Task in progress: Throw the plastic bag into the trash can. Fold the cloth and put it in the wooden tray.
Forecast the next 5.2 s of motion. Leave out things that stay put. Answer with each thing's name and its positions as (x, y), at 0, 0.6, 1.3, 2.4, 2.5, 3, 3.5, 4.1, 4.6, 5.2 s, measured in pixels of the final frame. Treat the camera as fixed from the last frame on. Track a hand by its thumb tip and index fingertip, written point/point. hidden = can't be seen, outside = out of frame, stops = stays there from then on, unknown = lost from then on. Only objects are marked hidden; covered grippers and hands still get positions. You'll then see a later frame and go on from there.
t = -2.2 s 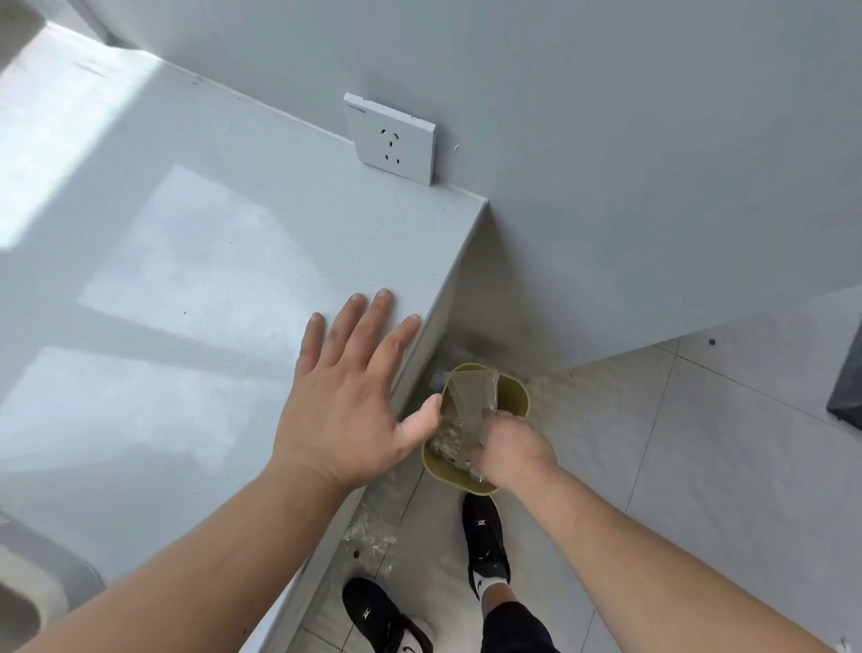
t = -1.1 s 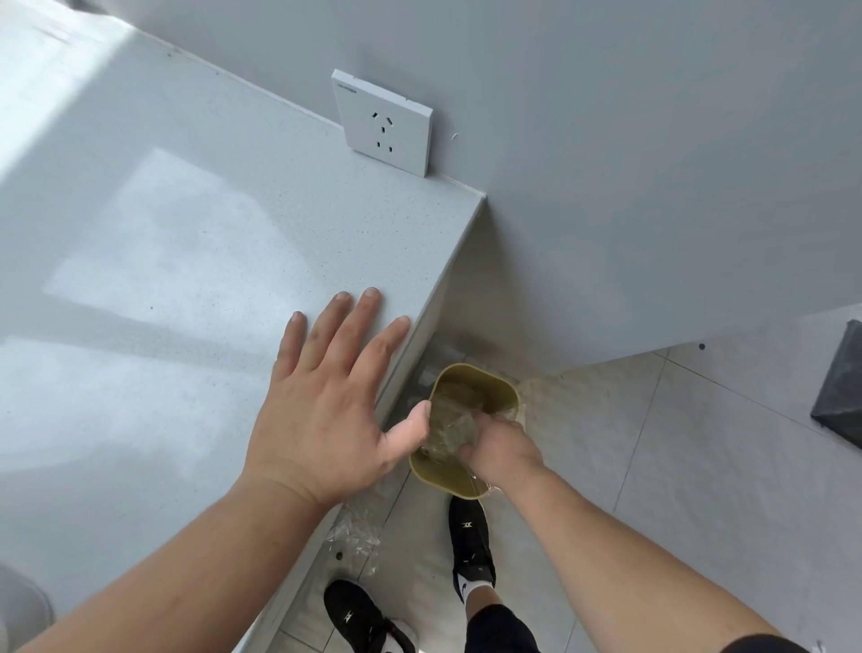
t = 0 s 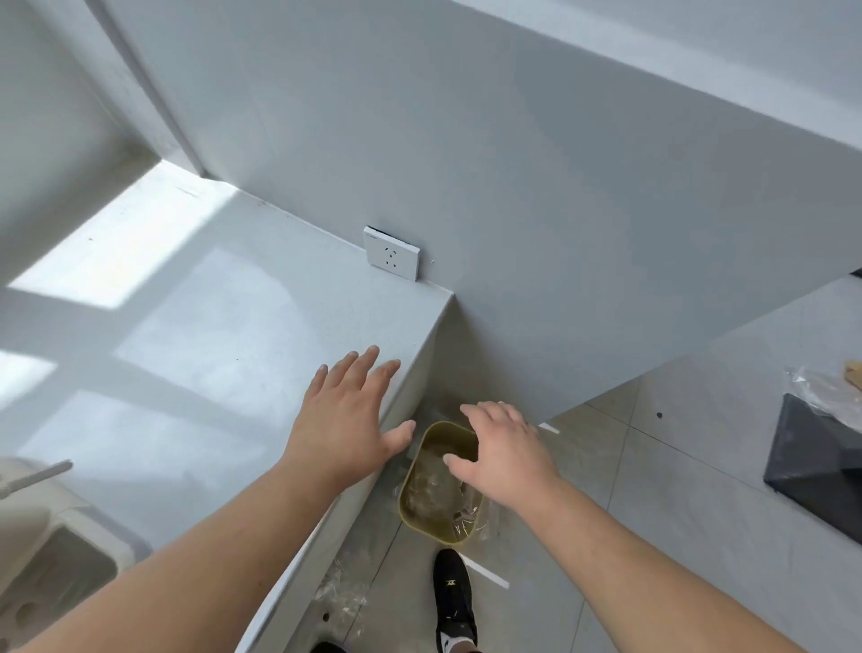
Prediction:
left hand: (413, 416)/(394, 353) (342, 377)/(312, 290) outside unknown
right hand: (447, 451)/(465, 402) (376, 388)/(402, 306) outside unknown

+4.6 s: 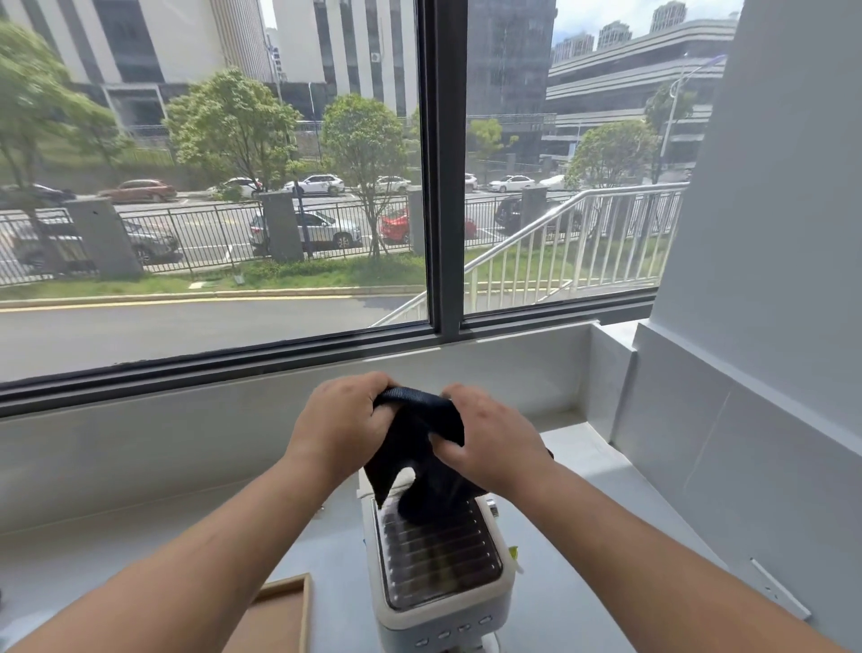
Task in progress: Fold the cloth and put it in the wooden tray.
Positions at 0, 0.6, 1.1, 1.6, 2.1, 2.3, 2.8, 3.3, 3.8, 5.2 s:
dark blue cloth: (418, 451) (375, 470) (312, 486) (226, 467) (195, 488) (183, 484) (171, 477) (171, 469) (178, 461) (183, 446)
left hand: (389, 397)/(398, 401) (350, 395)/(337, 379) (234, 426)/(209, 456) (121, 441)/(171, 469) (72, 460)/(103, 476) (59, 465)/(90, 477) (28, 471)/(40, 454) (38, 468)/(48, 442) (57, 446)/(57, 448) (140, 395)/(174, 395)
right hand: (431, 436)/(441, 407) (393, 424)/(410, 448) (309, 401)/(281, 431) (245, 402)/(200, 415) (224, 412)/(187, 421) (207, 408)/(164, 428) (195, 443)/(184, 441) (207, 437)/(217, 415) (213, 421)/(218, 422) (210, 395)/(186, 444)

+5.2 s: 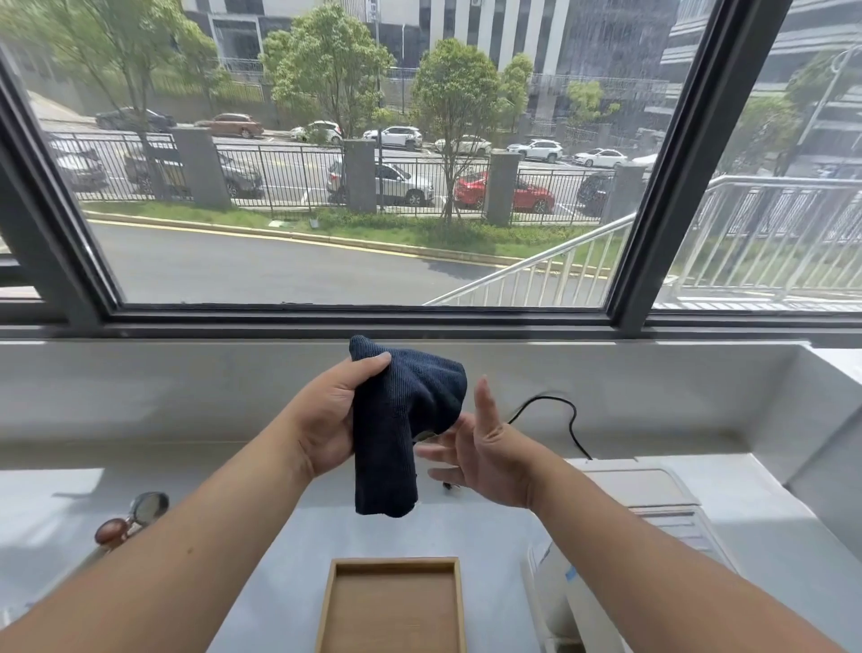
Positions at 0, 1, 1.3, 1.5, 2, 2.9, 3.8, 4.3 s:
dark blue cloth: (400, 417) (398, 428) (391, 429) (394, 427) (399, 450) (398, 555) (393, 627) (392, 639)
left hand: (392, 360)/(409, 363) (353, 397)/(371, 397) (360, 399)/(370, 398) (359, 408)/(369, 370) (361, 418)/(364, 415) (367, 538)/(356, 501) (368, 616)/(357, 570) (364, 630)/(356, 586)
right hand: (471, 376)/(406, 417) (443, 420)/(418, 413) (437, 404)/(410, 409) (440, 408)/(423, 388) (436, 424)/(427, 421) (421, 543)/(427, 521) (420, 611)/(424, 573) (422, 616)/(425, 585)

